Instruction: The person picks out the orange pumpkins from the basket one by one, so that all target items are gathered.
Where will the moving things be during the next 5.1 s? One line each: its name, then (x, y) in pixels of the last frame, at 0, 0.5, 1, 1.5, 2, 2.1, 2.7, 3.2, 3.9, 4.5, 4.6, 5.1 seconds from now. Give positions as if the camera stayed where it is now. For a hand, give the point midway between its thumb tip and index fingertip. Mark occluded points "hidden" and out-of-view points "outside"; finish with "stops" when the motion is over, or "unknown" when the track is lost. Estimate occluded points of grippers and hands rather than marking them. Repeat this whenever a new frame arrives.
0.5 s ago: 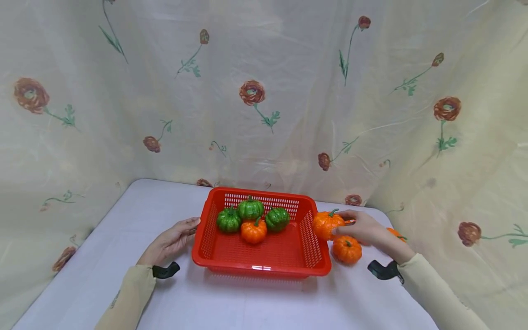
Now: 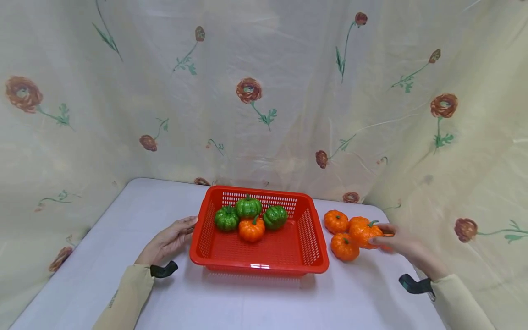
orange toy pumpkin: (365, 235) (379, 247) (374, 253) stops
orange toy pumpkin: (252, 229) (252, 229) (252, 229) (252, 229) (252, 229) (252, 229) (252, 229) (252, 229) (249, 232) (252, 231) (253, 233) (263, 227)
right hand: (370, 228) (383, 240) (378, 247) (379, 244) (368, 224) (357, 217) (291, 209) (265, 220) (259, 225) (260, 228) (262, 230) (272, 221)

